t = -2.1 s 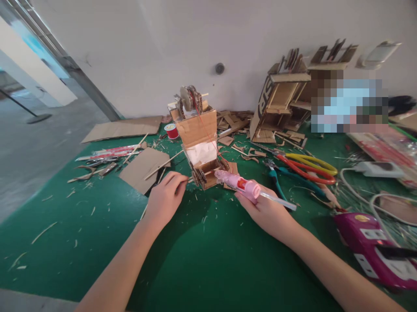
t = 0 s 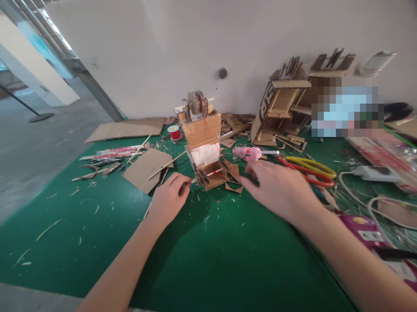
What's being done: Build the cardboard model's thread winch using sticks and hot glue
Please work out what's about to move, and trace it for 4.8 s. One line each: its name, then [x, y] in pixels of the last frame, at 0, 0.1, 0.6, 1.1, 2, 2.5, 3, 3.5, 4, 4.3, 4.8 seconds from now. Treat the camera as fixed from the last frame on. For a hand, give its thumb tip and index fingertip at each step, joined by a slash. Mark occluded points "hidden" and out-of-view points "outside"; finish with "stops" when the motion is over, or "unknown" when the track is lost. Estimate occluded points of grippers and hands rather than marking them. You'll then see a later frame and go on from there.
left hand: [187, 185]/[190, 183] [188, 185]/[190, 183] [188, 184]/[190, 184] [191, 187]/[191, 188] [191, 188]/[191, 189] [188, 181]/[187, 185] [187, 175]/[186, 179] [185, 177]/[188, 175] [185, 178]/[187, 178] [185, 181]/[187, 181] [187, 184]/[188, 185]
right hand: [240, 176]/[250, 177] [229, 180]/[233, 176] [225, 181]/[224, 182] [222, 184]/[220, 183] [225, 187]/[216, 178] [224, 186]/[216, 176] [225, 186]/[217, 177] [226, 186]/[216, 178] [233, 189]/[216, 180] [231, 190]/[216, 180] [228, 189]/[216, 178]

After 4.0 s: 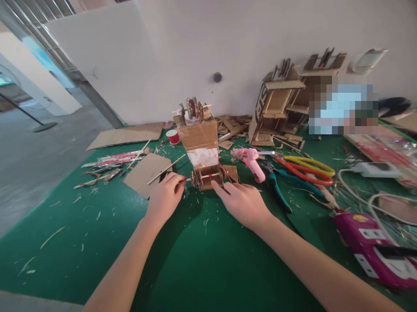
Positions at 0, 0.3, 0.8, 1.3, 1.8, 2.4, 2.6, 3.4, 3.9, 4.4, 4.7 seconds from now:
right hand: [232, 191]/[215, 182] [230, 192]/[215, 182] [227, 191]/[215, 181] [223, 192]/[215, 180] stops

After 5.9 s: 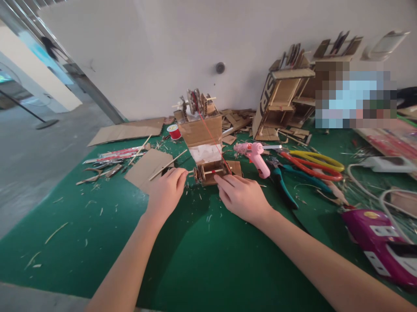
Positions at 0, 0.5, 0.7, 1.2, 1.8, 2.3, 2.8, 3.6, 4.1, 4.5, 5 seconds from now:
left hand: [185, 174]/[187, 175] [184, 176]/[188, 172] [185, 176]/[188, 172] [186, 178]/[189, 176] [188, 182]/[190, 183] [189, 183]/[191, 184] [189, 182]/[190, 184] [190, 183]/[192, 185] [188, 180]/[189, 185] [188, 179]/[188, 178] [187, 176]/[187, 175]
right hand: [224, 186]/[216, 178] [223, 187]/[215, 178] [224, 187]/[217, 183] [222, 187]/[220, 189] [220, 191]/[219, 194] [222, 194]/[218, 189] [219, 207]/[223, 214] [224, 183]/[217, 184] [221, 186]/[213, 184] [222, 186]/[215, 184] [223, 185]/[218, 183]

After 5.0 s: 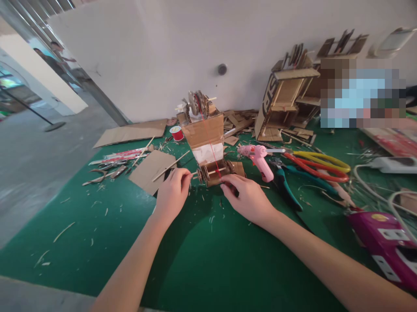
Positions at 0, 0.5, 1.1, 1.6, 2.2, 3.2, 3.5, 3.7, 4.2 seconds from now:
left hand: [189, 177]/[189, 176] [189, 176]/[188, 177] [191, 179]/[191, 181] [189, 183]/[192, 183] [192, 184]/[194, 185] [192, 183]/[192, 186] [191, 183]/[192, 186] [191, 182]/[192, 186] [191, 179]/[192, 184]
right hand: [225, 186]/[220, 184] [228, 183]/[223, 181] [223, 184]/[216, 183] [224, 186]/[218, 180] [224, 188]/[215, 177] [223, 182]/[218, 180] stops

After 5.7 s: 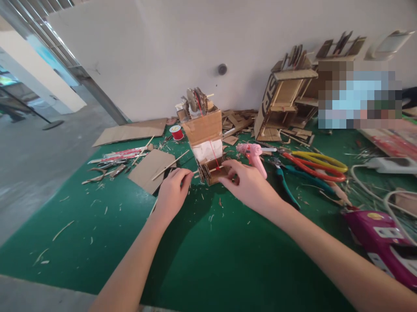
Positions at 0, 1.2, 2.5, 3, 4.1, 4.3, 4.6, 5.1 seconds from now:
left hand: [192, 175]/[194, 178] [193, 177]/[191, 184] [195, 185]/[195, 186] [196, 185]/[195, 187] [193, 177]/[193, 182] [193, 177]/[193, 182] [193, 177]/[192, 183] [194, 178]/[190, 188]
right hand: [224, 176]/[224, 169] [227, 176]/[223, 177] [226, 176]/[222, 178] [226, 178]/[221, 180] [226, 175]/[222, 174] stops

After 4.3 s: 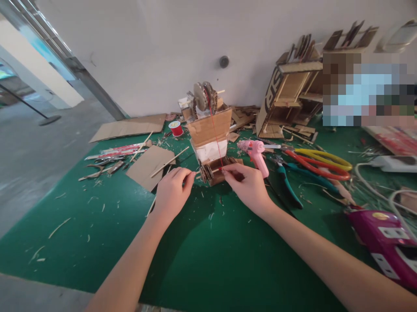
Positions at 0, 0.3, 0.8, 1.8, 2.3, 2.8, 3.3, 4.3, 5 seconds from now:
left hand: [193, 175]/[192, 179] [193, 175]/[192, 180] [194, 175]/[190, 186] [192, 180]/[193, 181] [192, 180]/[194, 180] [195, 182]/[195, 184] [196, 183]/[195, 185] stops

